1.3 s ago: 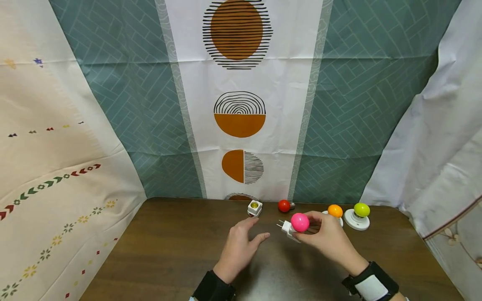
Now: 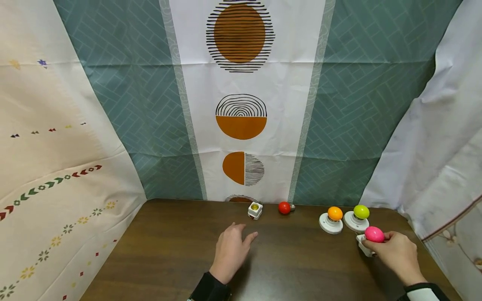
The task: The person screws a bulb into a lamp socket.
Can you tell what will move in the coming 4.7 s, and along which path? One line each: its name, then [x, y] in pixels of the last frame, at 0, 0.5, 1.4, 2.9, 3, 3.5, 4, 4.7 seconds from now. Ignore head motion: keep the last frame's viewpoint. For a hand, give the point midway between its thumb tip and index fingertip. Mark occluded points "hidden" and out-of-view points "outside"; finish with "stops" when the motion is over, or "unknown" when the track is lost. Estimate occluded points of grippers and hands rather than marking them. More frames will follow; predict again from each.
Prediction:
white square lamp socket: [255, 210] [255, 210] [255, 210] [256, 208] [256, 208] [254, 213] [255, 227] [258, 234]
left hand: [249, 231] [250, 233] [249, 228] [253, 212] [254, 212] [252, 217] [253, 229] [257, 236]
right hand: [370, 243] [374, 244] [325, 223] [294, 230] [295, 230] [297, 228] [294, 220] [284, 211]

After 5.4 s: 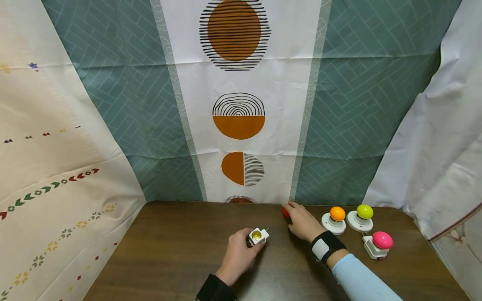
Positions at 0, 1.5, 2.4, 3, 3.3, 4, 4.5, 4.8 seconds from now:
red bulb: [286, 212] [270, 234] stops
left hand: [257, 239] [268, 243] stops
right hand: [284, 216] [266, 235] stops

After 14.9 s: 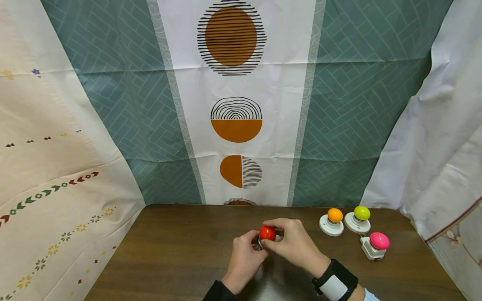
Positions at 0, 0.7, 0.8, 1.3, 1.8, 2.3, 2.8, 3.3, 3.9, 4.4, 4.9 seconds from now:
white square lamp socket: [261, 242] [261, 241] [261, 241] [263, 240] [261, 238] [262, 237] [265, 241] [266, 245] [303, 239] [328, 240] [336, 242]
red bulb: [267, 233] [268, 230] [268, 230] [269, 230] [267, 229] [262, 228] [264, 233] [265, 236] [308, 228] [334, 231] [342, 232]
left hand: [265, 243] [265, 241] [265, 241] [266, 241] [265, 238] [262, 236] [263, 241] [264, 243] [246, 234] [240, 235] [241, 239]
right hand: [261, 234] [261, 230] [261, 231] [262, 231] [262, 230] [269, 233] [264, 240] [266, 245] [306, 239] [331, 242] [339, 243]

